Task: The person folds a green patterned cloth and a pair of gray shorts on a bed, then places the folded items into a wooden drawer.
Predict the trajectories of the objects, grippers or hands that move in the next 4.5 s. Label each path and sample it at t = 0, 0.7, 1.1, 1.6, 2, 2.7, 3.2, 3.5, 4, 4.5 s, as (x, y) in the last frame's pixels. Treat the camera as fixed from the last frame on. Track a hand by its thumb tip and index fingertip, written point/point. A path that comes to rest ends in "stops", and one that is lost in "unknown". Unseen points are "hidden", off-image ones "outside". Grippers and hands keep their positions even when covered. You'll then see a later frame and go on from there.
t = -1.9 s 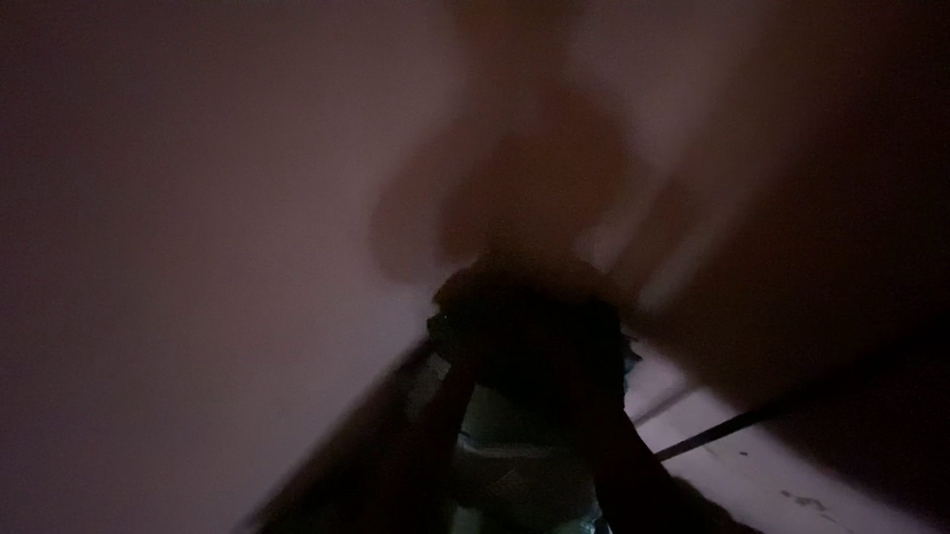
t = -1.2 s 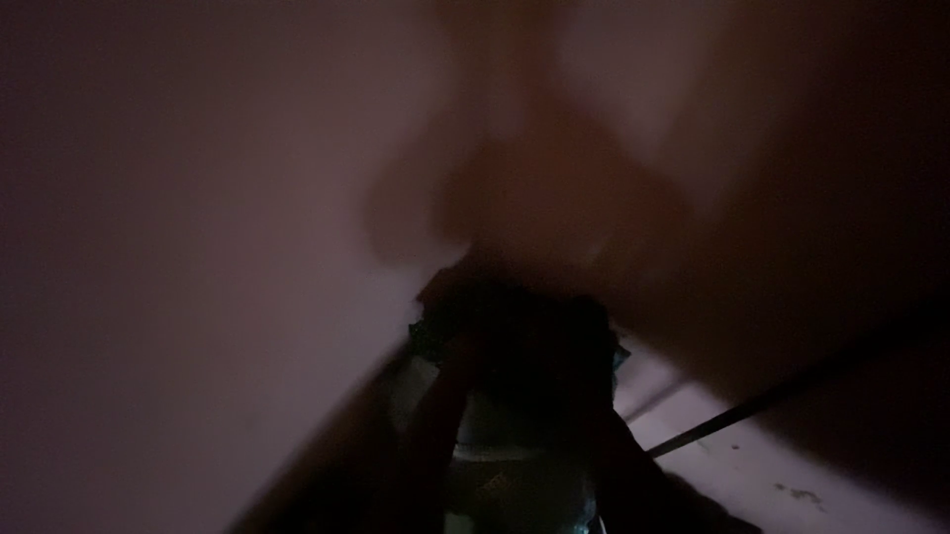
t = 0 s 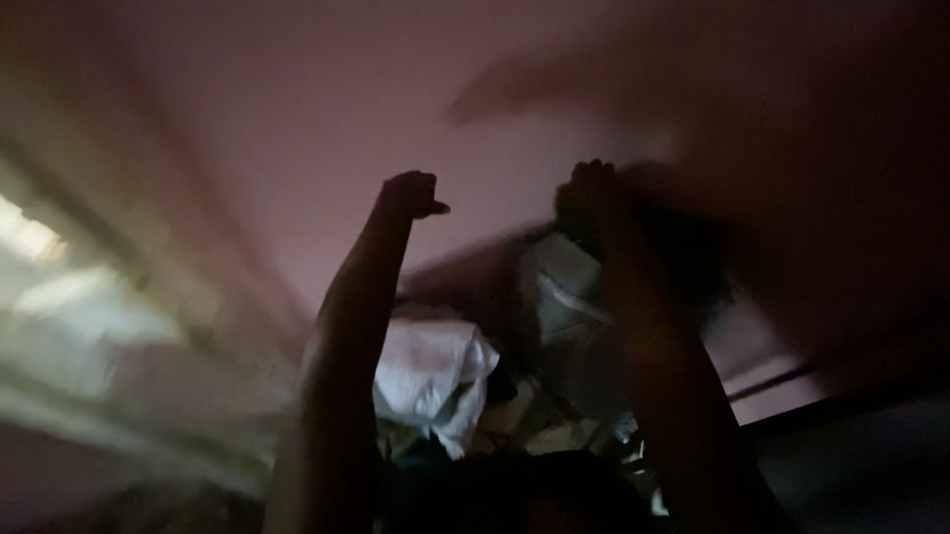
left hand: (447, 212)/(427, 189) (331, 146)/(303, 144) (209, 206)/(180, 205) (109, 312)/(71, 331) (79, 417)/(49, 449) outside outside outside outside outside
right hand: (552, 181)/(572, 158) (465, 66)/(480, 45) (314, 74)/(323, 54) (159, 178)/(164, 158) (59, 277)/(68, 263) outside outside outside outside outside

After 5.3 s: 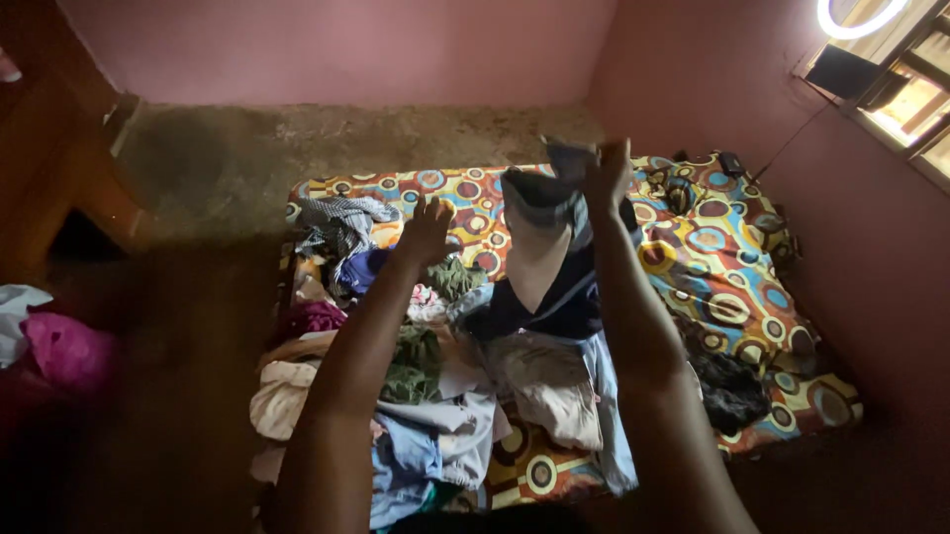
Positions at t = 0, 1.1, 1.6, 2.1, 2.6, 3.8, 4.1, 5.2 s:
light blue-gray denim pants: (549, 223) (442, 56) (438, 23) (358, 23) (422, 236) (441, 267) (435, 283) (455, 247)
left hand: (458, 250)/(450, 209) outside outside (321, 12)/outside (434, 207)/(434, 190) (434, 224)/(426, 228) (441, 223)/(456, 236) (456, 247)/(450, 212)
right hand: (593, 147)/(606, 150) (528, 28)/outside (558, 64)/(534, 50) (481, 113)/(489, 85) (493, 201)/(485, 199) (478, 217)/(482, 225) (449, 236)/(457, 227) (520, 242)/(512, 223)

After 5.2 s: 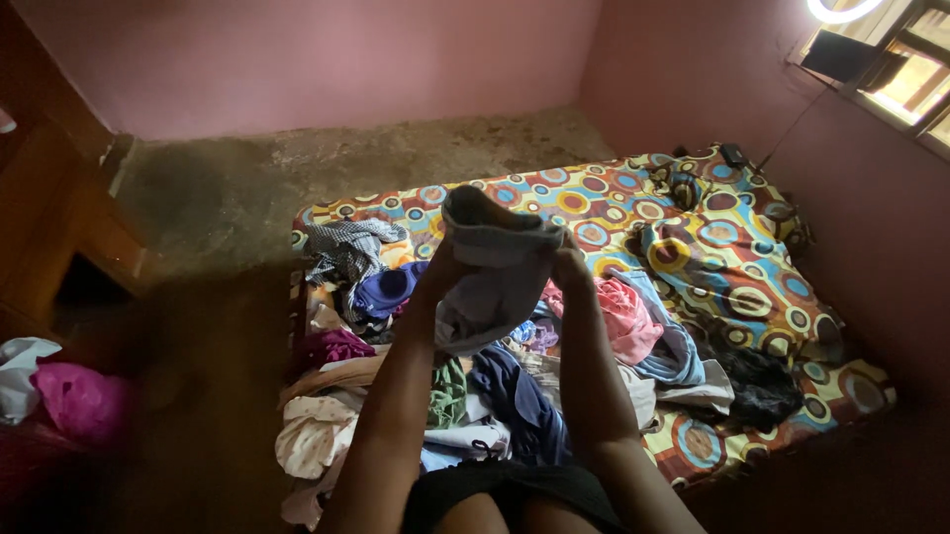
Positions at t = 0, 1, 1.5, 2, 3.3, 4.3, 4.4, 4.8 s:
light blue-gray denim pants: (494, 267) (485, 214) (536, 213) (514, 228) (461, 196) (466, 242) (465, 242) (475, 266)
left hand: (484, 263)/(474, 228) (474, 195)/(422, 148) (483, 253)/(484, 234) (450, 170)/(454, 183) (393, 66)/(389, 65) (419, 164)/(371, 127) (430, 181)/(386, 132) (444, 182)/(437, 142)
right hand: (547, 253)/(538, 234) (513, 240)/(508, 238) (598, 194)/(589, 182) (601, 208)/(591, 200) (515, 163)/(510, 163) (508, 188)/(518, 167) (517, 177)/(530, 167) (526, 161)/(552, 139)

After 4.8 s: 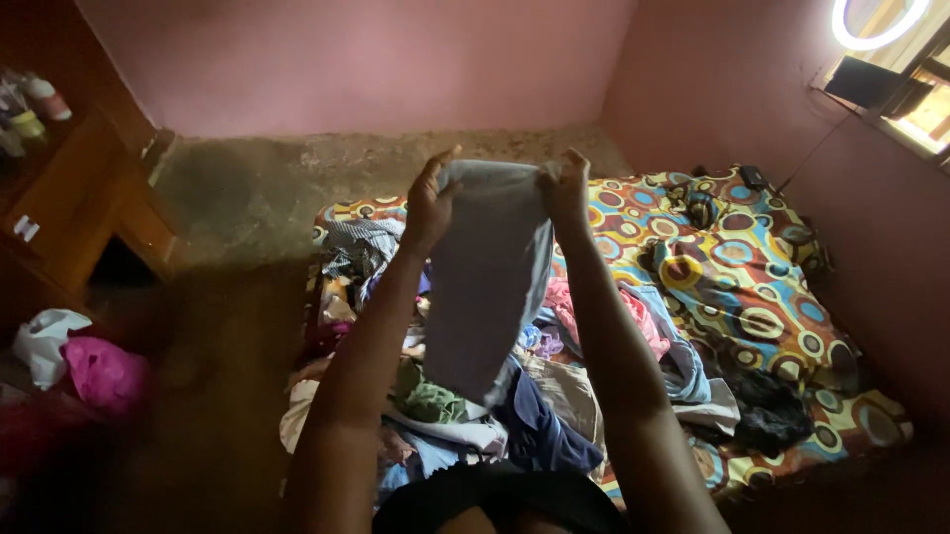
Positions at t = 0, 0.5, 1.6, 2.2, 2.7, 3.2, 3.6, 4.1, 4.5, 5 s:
light blue-gray denim pants: (487, 267) (476, 262) (436, 214) (450, 357) (451, 360) (425, 353) stops
left hand: (461, 184)/(456, 145) (452, 179)/(451, 147) (403, 276)/(384, 248) (419, 372)/(405, 335) (432, 387)/(416, 361) (440, 390)/(423, 364) (436, 397)/(427, 380) (428, 394)/(426, 374) (426, 394)/(425, 374) (418, 398)/(414, 380)
right hand: (543, 170)/(569, 150) (525, 159)/(541, 138) (479, 98)/(484, 94) (524, 317)/(534, 314) (534, 345)/(535, 332) (433, 346)/(442, 324) (436, 392)/(443, 356) (466, 382)/(461, 370) (462, 378)/(476, 362) (464, 352)/(473, 365)

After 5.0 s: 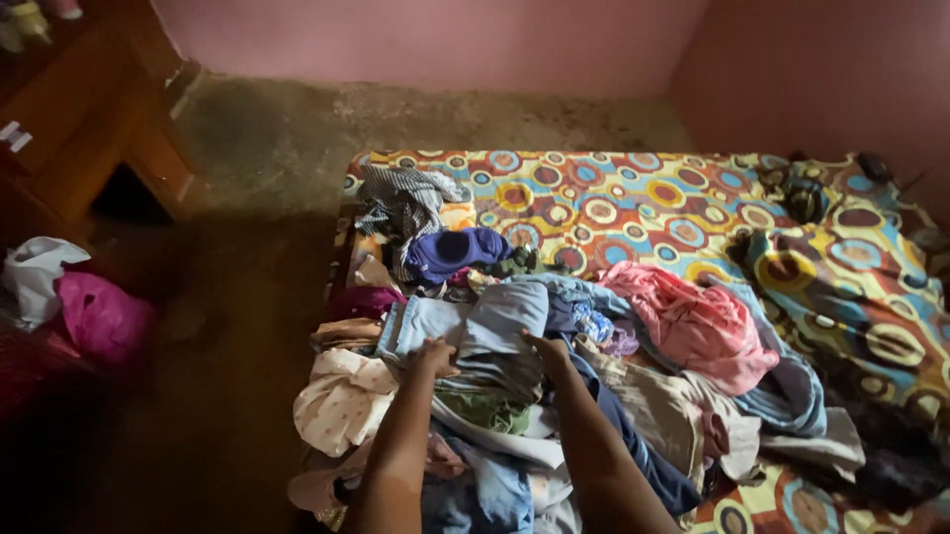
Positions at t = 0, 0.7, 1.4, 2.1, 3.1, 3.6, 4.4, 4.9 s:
light blue-gray denim pants: (472, 329) (423, 272) (233, 362) (211, 271) (111, 87) (126, 59) (136, 103) (123, 116)
wooden drawer: (67, 93) (67, 93) (67, 93) (67, 93) (67, 93) (67, 93) (67, 93) (82, 106)
left hand: (458, 376)/(454, 354) (366, 274)/(351, 267) (115, 350)/(67, 282) outside outside outside (65, 113)/(55, 114) (91, 126)/(51, 118)
right hand: (519, 327)/(527, 344) (440, 265)/(451, 253) (213, 265)/(174, 244) (178, 189)/(158, 178) (102, 33)/(81, 17) (117, 17)/(100, 4) (111, 72)/(98, 71) (74, 85)/(61, 82)

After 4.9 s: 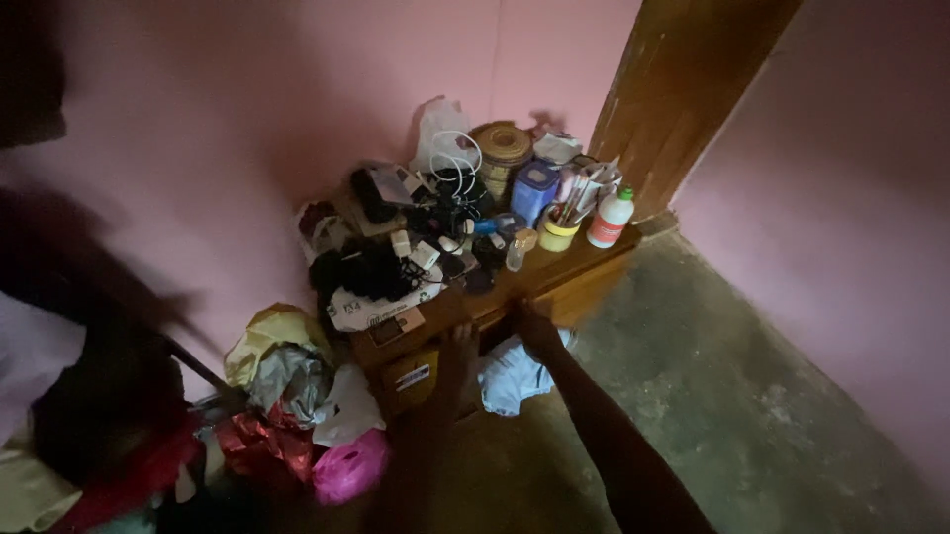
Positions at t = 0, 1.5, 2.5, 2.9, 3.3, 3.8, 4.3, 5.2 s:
light blue-gray denim pants: (518, 372) (530, 376) (565, 445) (553, 466) (566, 434) (604, 293) (590, 203) (520, 325)
wooden drawer: (505, 329) (532, 338) (559, 383) (566, 384) (548, 359) (702, 415) stops
left hand: (488, 357)/(472, 326) (495, 331)/(487, 325) (524, 402)/(514, 387) (518, 411)/(509, 390) (506, 421)/(502, 393) (533, 329)/(532, 272) (504, 244)/(474, 241) (465, 325)/(452, 330)
right hand: (515, 318)/(511, 304) (525, 332)/(511, 329) (553, 388)/(550, 375) (550, 408)/(546, 390) (566, 390)/(561, 369) (632, 254)/(627, 223) (681, 163)/(675, 142) (595, 289)/(610, 284)

